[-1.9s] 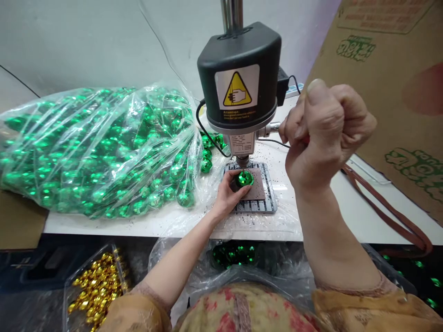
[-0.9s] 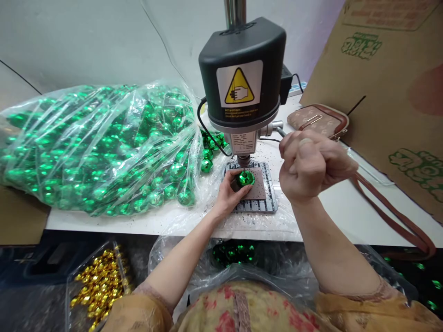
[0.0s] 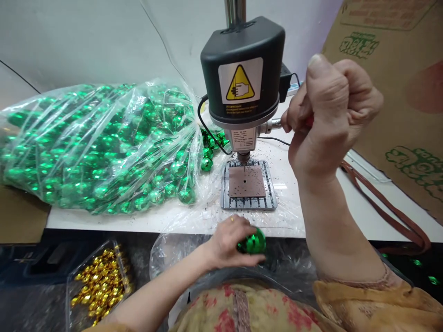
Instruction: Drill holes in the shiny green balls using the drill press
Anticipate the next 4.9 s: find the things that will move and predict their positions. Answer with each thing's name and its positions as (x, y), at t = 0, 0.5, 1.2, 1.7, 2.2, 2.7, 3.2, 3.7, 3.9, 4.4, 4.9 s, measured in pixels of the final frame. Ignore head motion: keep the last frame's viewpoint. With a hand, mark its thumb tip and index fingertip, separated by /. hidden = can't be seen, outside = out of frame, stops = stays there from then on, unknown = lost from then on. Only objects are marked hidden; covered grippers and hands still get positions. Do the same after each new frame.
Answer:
drill press lever with red grip: (296, 123) (294, 123) (296, 126) (297, 125) (297, 126) (289, 131) (286, 133) (286, 135) (286, 135) (296, 124) (300, 119)
shiny green ball: (206, 164) (204, 165) (227, 178) (241, 173) (247, 177) (247, 177) (246, 176) (246, 176) (247, 177) (244, 178) (248, 256)
left hand: (262, 254)/(258, 234) (209, 170)/(214, 162) (231, 178)/(227, 167) (245, 178)/(239, 164) (250, 184)/(244, 168) (250, 184)/(243, 170) (251, 184)/(242, 170) (251, 184)/(242, 170) (251, 184)/(242, 170) (250, 182)/(241, 169) (251, 269)/(261, 258)
right hand: (320, 47)/(312, 117) (316, 59)/(312, 119) (318, 67)/(311, 127) (318, 61)/(311, 125) (321, 66)/(314, 129) (310, 113)/(311, 152) (306, 122)/(310, 160) (298, 138)/(305, 168) (291, 140)/(303, 168) (307, 66)/(304, 128) unknown

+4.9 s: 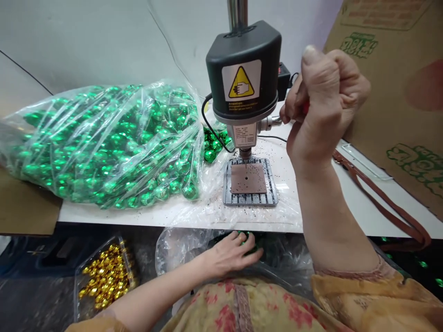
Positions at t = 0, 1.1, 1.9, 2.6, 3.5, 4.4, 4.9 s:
drill press lever with red grip: (293, 113) (292, 114) (292, 114) (282, 124) (280, 129) (290, 118) (289, 118)
shiny green ball: (210, 155) (230, 169) (244, 172) (246, 173) (247, 172) (247, 244) hidden
left hand: (251, 262)/(262, 252) (230, 169)/(229, 161) (250, 179)/(243, 165) (251, 181)/(245, 166) (251, 181)/(245, 166) (252, 261)/(259, 253) (218, 151)/(222, 144)
right hand: (331, 46)/(312, 102) (312, 40)/(309, 105) (312, 45)/(311, 109) (304, 105)/(305, 147) (291, 134)/(303, 161) (305, 59)/(307, 116) (305, 66)/(305, 117)

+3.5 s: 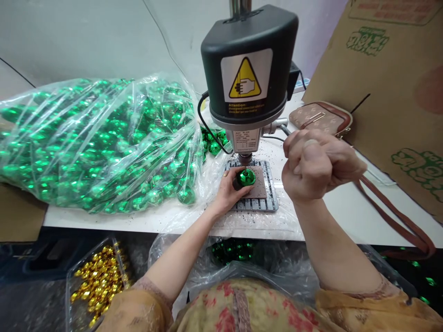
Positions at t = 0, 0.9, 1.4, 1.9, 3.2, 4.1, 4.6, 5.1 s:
drill press lever with red grip: (289, 136) (305, 125) (303, 125) (304, 126) (306, 126) (291, 134) (290, 135) (295, 133)
shiny green ball: (246, 177) (246, 255) hidden hidden hidden hidden hidden hidden
shiny green ball: hidden hidden (213, 145) (210, 164) (247, 177) stops
left hand: (251, 185)/(245, 169) (252, 270)/(258, 263) (216, 152)/(220, 144) (209, 161)/(208, 155) (252, 186)/(245, 169) stops
right hand: (305, 144)/(314, 173) (334, 50)/(326, 123) (330, 60)/(322, 124) (335, 63)/(322, 127) (333, 65)/(326, 129) (311, 130)/(317, 166) (298, 144)/(311, 175) (310, 125)/(312, 165)

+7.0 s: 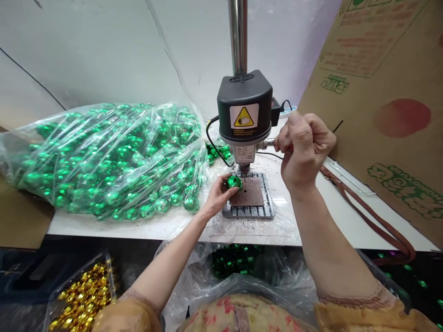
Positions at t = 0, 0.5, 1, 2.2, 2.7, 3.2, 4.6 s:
shiny green ball: (233, 184) (242, 184) (246, 187) (246, 186) (246, 184) (252, 229) hidden
shiny green ball: (191, 203) (191, 203) (191, 203) (191, 203) (191, 203) (191, 203) (188, 192)
left hand: (239, 187)/(232, 175) (245, 189)/(240, 175) (250, 194)/(244, 178) (251, 193)/(245, 179) (251, 194)/(245, 179) (260, 246)/(256, 223) (191, 189)/(195, 186)
right hand: (291, 113)/(291, 147) (294, 116)/(291, 149) (291, 118)/(292, 152) (282, 151)/(293, 174) (280, 156)/(293, 181) (290, 106)/(296, 138) (289, 115)/(293, 145)

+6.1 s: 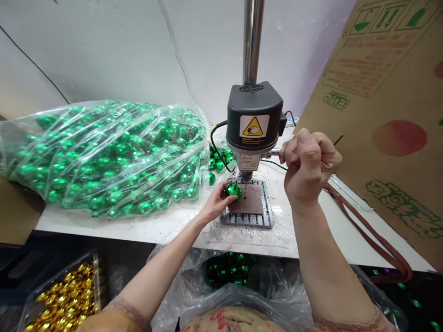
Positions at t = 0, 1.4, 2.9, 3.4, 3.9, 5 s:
drill press lever with red grip: (287, 157) (283, 155) (280, 163) (288, 151) stops
shiny green ball: (234, 191) (247, 190) (246, 191) (248, 220) hidden hidden
shiny green ball: (210, 179) (210, 179) (210, 179) (210, 179) (214, 183) (239, 186)
left hand: (238, 194)/(233, 182) (250, 201)/(246, 186) (251, 202)/(245, 187) (256, 238)/(251, 216) (215, 188)/(224, 184) (240, 189)/(235, 180)
right hand: (300, 132)/(298, 163) (299, 134)/(298, 167) (282, 175)/(296, 195) (296, 116)/(303, 147) (298, 119)/(301, 151) (300, 119)/(301, 155)

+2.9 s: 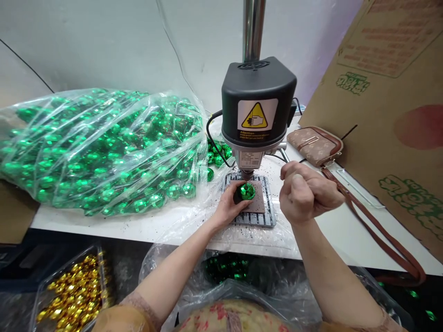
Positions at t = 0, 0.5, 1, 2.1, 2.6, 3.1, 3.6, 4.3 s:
drill press lever with red grip: (287, 161) (301, 147) (300, 148) (302, 150) (302, 151) (302, 152) (303, 149) (292, 156)
shiny green ball: (246, 192) (249, 228) hidden hidden hidden hidden hidden hidden
shiny green ball: (208, 174) (208, 174) (211, 181) (238, 185) (243, 186) (245, 188) (248, 192) (248, 191)
left hand: (251, 199)/(245, 183) (257, 240)/(251, 217) (213, 185)/(223, 180) (239, 187)/(234, 176) (245, 192)/(240, 175) (249, 192)/(243, 179) (253, 198)/(245, 183) (253, 198)/(246, 183)
right hand: (290, 177)/(306, 199) (316, 100)/(321, 142) (318, 104)/(318, 148) (324, 104)/(318, 153) (323, 107)/(318, 155) (323, 106)/(319, 156) (317, 101)/(319, 148) (308, 155)/(312, 186)

